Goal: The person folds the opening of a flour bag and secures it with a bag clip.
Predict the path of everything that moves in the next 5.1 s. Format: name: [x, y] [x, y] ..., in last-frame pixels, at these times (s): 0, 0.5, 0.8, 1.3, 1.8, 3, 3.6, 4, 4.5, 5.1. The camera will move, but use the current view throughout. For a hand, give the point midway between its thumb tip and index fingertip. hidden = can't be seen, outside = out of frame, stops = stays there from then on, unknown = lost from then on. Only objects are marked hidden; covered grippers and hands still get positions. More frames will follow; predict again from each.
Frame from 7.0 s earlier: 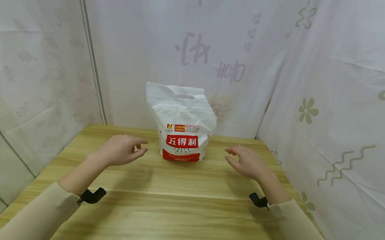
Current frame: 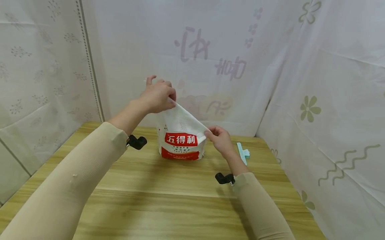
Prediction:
left hand: [180, 103] [184, 106] [186, 107] [185, 108] [186, 109] [185, 114] [190, 116] [190, 116] [191, 117] [192, 119]
right hand: [212, 132] [210, 131] [208, 130] [207, 131] [208, 132] [207, 132] [203, 129] stops

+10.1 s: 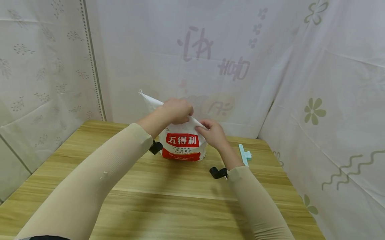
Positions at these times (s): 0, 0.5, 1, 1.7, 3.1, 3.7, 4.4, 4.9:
left hand: [195, 119] [196, 121] [195, 122] [196, 122] [198, 123] [189, 117] [183, 113] [184, 111]

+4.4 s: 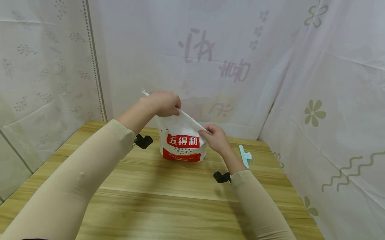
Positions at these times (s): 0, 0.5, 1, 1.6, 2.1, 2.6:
left hand: [184, 114] [186, 111] [187, 110] [186, 108] [175, 110] [172, 100]

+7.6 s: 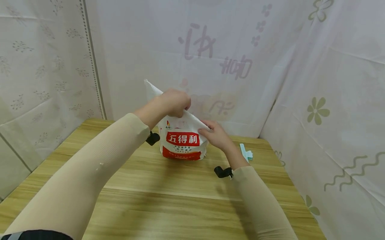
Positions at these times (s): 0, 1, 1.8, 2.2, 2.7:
left hand: [190, 115] [189, 113] [193, 116] [195, 119] [199, 121]

